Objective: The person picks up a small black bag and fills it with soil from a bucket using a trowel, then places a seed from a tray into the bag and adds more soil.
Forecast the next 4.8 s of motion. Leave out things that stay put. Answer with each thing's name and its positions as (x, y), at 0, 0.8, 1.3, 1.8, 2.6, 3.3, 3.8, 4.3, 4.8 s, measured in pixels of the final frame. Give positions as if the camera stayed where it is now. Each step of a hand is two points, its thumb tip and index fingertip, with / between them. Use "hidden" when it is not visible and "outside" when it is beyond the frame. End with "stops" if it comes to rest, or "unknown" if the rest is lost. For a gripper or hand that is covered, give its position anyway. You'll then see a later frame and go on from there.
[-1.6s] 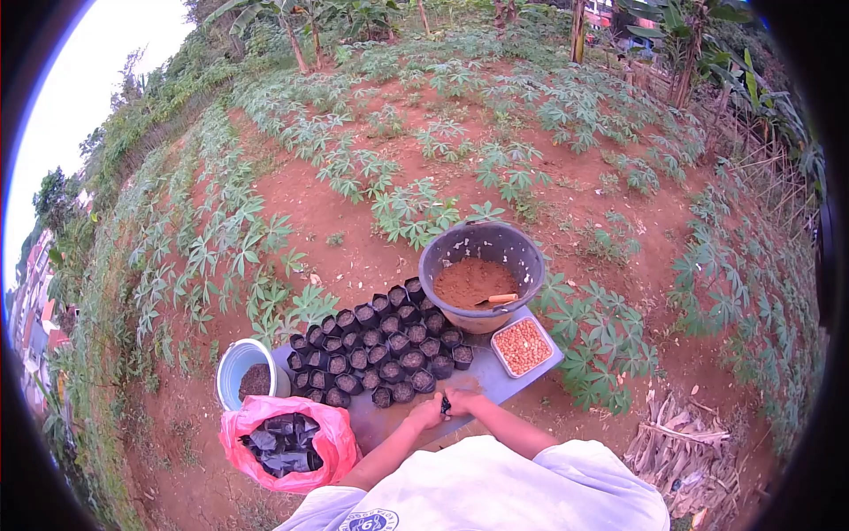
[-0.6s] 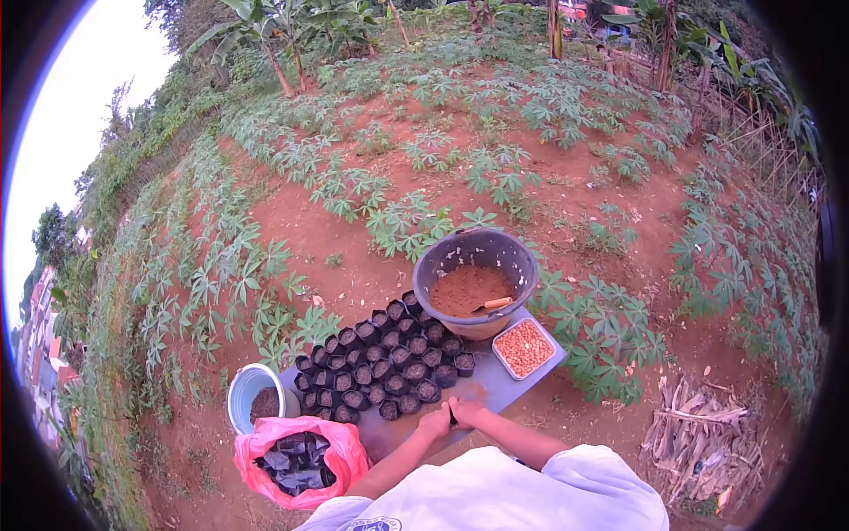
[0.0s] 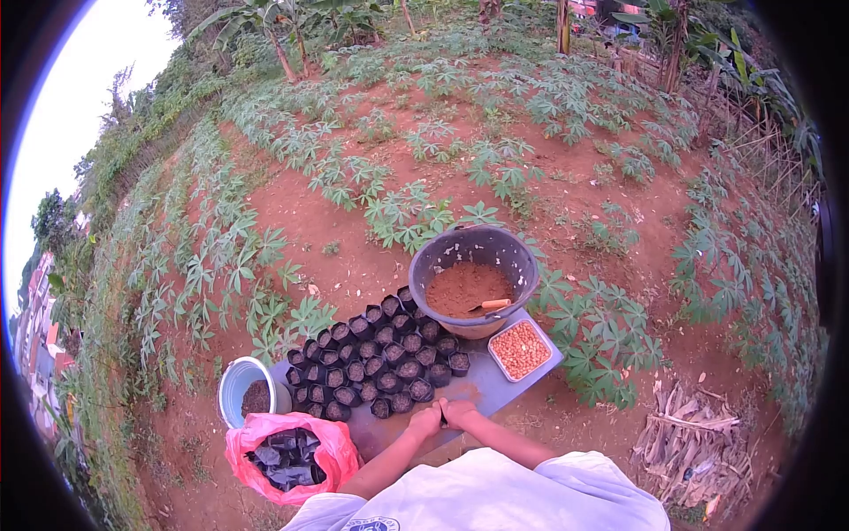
left hand: (441, 419)/(436, 410) (440, 420)/(437, 419) (439, 422)/(435, 421) (447, 418)/(442, 427) (441, 423)/(432, 410) stops

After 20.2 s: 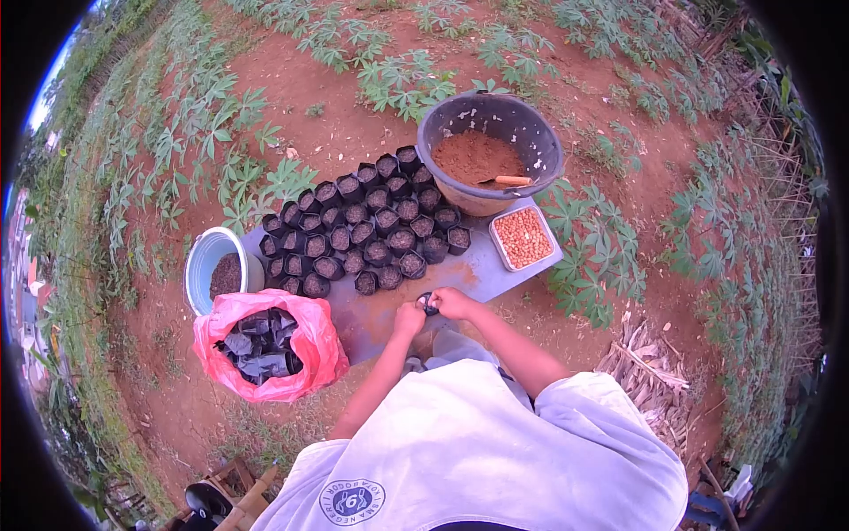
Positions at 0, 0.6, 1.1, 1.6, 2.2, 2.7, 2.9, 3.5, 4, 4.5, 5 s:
small black planting bag: (427, 304) (431, 300) (441, 293) (440, 295) (431, 302) (398, 290) (392, 286) (402, 264) (459, 253) (491, 239) (500, 236)
left hand: (421, 301)/(421, 310) (436, 312)/(424, 303) (437, 305)/(430, 297) (433, 303)/(428, 301) (424, 300)/(417, 300) (390, 290)/(384, 291) (378, 284)/(373, 285) (384, 241)/(412, 242) (442, 234)/(454, 230) (472, 219)/(486, 217) (476, 213)/(491, 213)
right hand: (437, 305)/(431, 301) (440, 299)/(435, 285) (451, 290)/(444, 276) (450, 291)/(451, 284) (442, 304)/(430, 296) (414, 296)/(413, 291) (410, 290)/(412, 285) (424, 279)/(424, 270) (526, 248)/(524, 238) (544, 244)/(542, 233) (539, 241)/(535, 228)

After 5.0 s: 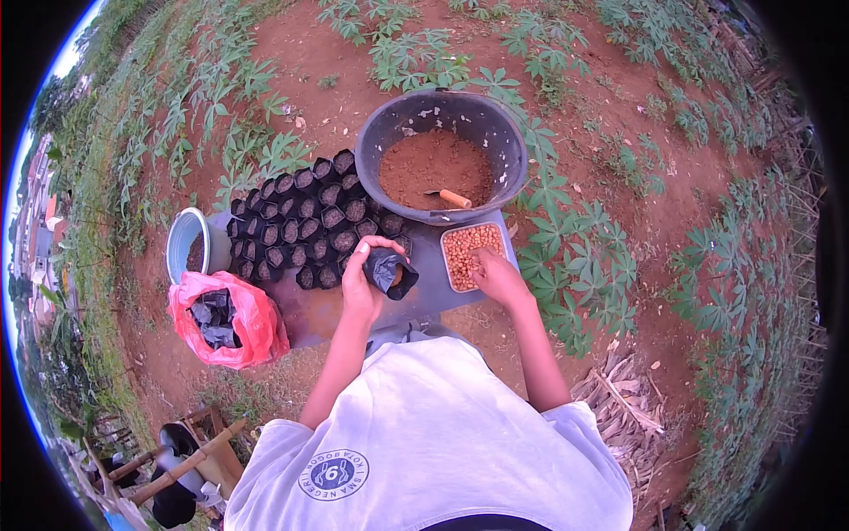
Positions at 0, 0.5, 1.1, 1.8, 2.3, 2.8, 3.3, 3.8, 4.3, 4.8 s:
small black planting bag: (390, 273) (387, 267) (390, 268) (383, 277) (383, 280) (394, 287) (363, 301) (333, 314) (339, 313) (350, 320)
small pale seed: hidden hidden hidden hidden (480, 259) (455, 275) (416, 290) (378, 304) (342, 317) hidden
left hand: (364, 246)/(387, 246) (364, 249)/(385, 245) (368, 251)/(387, 248) (362, 260)/(380, 257) (361, 262)/(380, 261) (377, 270)/(400, 269) (348, 283)/(367, 280) (315, 293)/(339, 289) (320, 285)/(340, 286) (346, 285)/(363, 288)
right hand: (474, 272)/(475, 256) (478, 275)/(478, 264) (471, 267)/(472, 252) (471, 265)/(472, 260) (480, 260)/(483, 256) (457, 276)/(458, 270) (370, 313)/(368, 306) (324, 326)/(320, 318) (326, 318)/(321, 301) (348, 311)/(348, 308)

